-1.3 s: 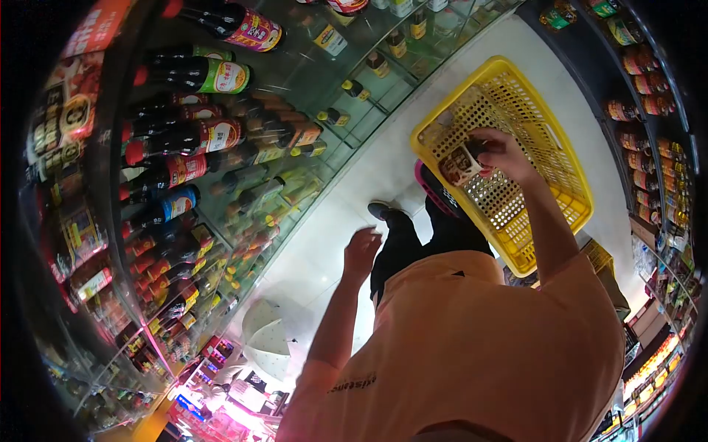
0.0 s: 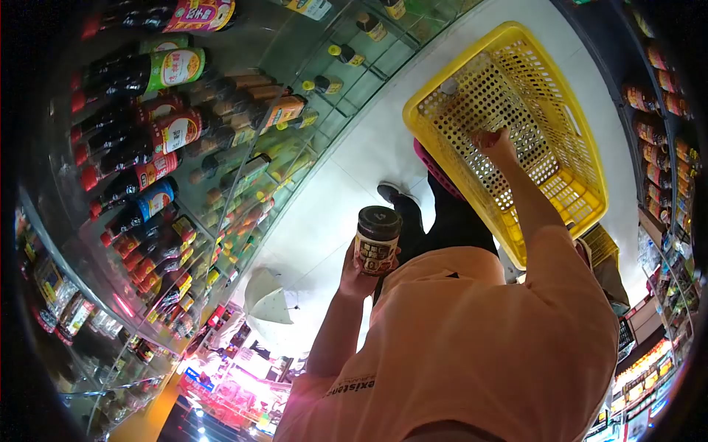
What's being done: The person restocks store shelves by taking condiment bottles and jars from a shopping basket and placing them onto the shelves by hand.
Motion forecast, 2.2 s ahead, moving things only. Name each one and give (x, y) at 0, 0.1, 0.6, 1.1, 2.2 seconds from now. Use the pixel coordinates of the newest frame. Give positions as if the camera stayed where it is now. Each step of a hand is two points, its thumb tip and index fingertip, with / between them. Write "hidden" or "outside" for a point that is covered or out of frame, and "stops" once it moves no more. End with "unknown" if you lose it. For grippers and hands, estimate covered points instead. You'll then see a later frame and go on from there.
black-lidded sauce jar with cream label: (376, 240) (370, 243) (313, 323) (268, 389) (206, 371)
red-lidded chili sauce jar: (483, 140) (487, 142) (411, 276) (259, 371) (127, 366)
left hand: (353, 261)/(378, 229) (348, 267)/(374, 234) (299, 345)/(320, 308) (269, 401)/(266, 378) (212, 382)/(205, 361)
right hand: (484, 146)/(495, 133) (488, 151)/(497, 133) (444, 304)/(402, 212) (253, 386)/(238, 355) (132, 364)/(119, 368)

